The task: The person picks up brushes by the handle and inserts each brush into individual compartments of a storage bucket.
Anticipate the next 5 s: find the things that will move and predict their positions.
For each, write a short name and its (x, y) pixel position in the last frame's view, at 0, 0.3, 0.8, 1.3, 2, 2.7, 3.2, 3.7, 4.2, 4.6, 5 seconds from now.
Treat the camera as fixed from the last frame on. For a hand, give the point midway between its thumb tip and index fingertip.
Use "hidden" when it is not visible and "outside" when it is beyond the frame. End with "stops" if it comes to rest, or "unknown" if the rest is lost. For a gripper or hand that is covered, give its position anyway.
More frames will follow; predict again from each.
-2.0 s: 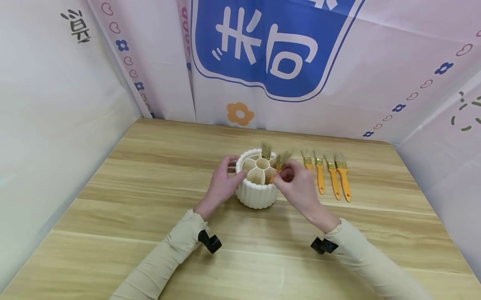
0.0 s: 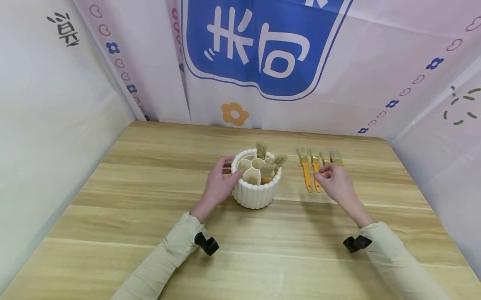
wide orange-handled brush: (337, 159) (337, 159) (337, 159) (340, 172) (341, 173) (346, 168) (342, 167) (335, 166) (327, 165) stops
right hand: (310, 174) (324, 173) (333, 176) (334, 177) (334, 177) (339, 174) (335, 175) (328, 174) (324, 173) stops

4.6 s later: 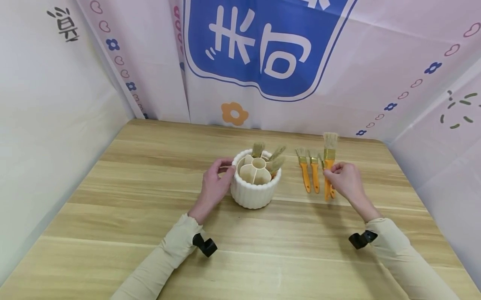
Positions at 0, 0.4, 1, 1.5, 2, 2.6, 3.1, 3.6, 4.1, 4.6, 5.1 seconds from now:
wide orange-handled brush: (329, 164) (329, 165) (328, 163) (323, 160) (308, 154) (291, 152) (277, 162) (270, 163) (265, 167) (266, 169) (270, 166)
right hand: (322, 173) (321, 173) (321, 172) (313, 170) (294, 165) (275, 162) (265, 173) (261, 175) (260, 179) (265, 178) (294, 177)

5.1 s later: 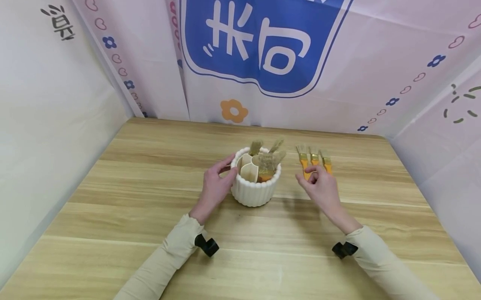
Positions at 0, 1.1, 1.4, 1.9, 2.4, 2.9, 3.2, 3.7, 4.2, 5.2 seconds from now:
right hand: (294, 174) (324, 171) (324, 173) (323, 175) (323, 175) (323, 175) (322, 174) (323, 174) (323, 174) (326, 170)

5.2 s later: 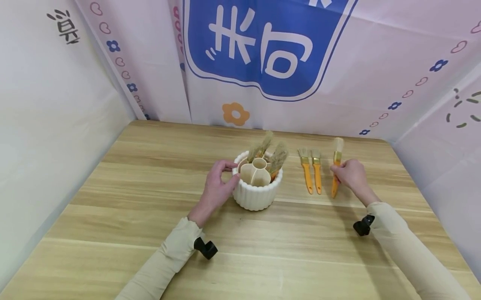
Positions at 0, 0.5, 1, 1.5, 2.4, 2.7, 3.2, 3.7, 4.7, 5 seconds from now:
orange-handled brush: (337, 167) (337, 162) (331, 163) (319, 164) (306, 166) (302, 166) (290, 163) (280, 159) (264, 166) (263, 168)
right hand: (328, 173) (327, 167) (321, 166) (309, 169) (296, 173) (291, 174) (280, 172) (272, 167) (258, 178) (259, 181)

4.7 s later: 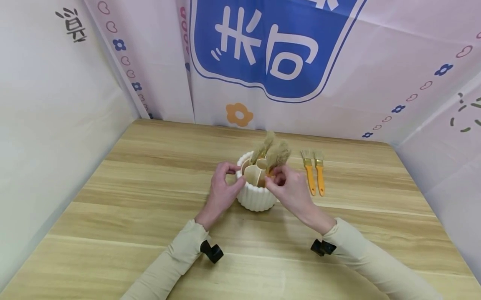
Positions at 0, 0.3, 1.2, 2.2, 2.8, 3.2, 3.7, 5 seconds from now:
orange-handled brush: (271, 166) (271, 169) (263, 172) stops
orange-handled brush: (319, 173) (319, 173) (319, 173) (319, 173) (318, 173) (320, 173) (326, 167) (315, 163)
right hand: (262, 178) (263, 181) (307, 172) (318, 175) (312, 176) (314, 175) (318, 173) (307, 168)

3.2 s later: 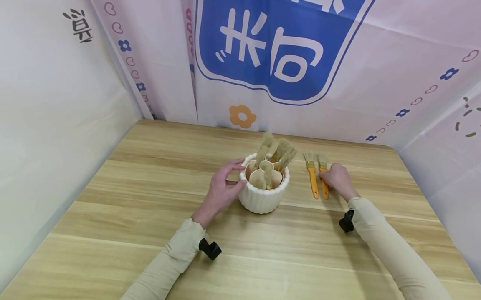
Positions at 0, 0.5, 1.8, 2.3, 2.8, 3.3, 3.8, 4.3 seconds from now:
orange-handled brush: (324, 176) (331, 169) (320, 166) (316, 166) (306, 168) (287, 161) (275, 166) (257, 177)
right hand: (317, 177) (321, 176) (310, 171) (305, 173) (294, 176) (274, 171) (266, 177) (274, 182)

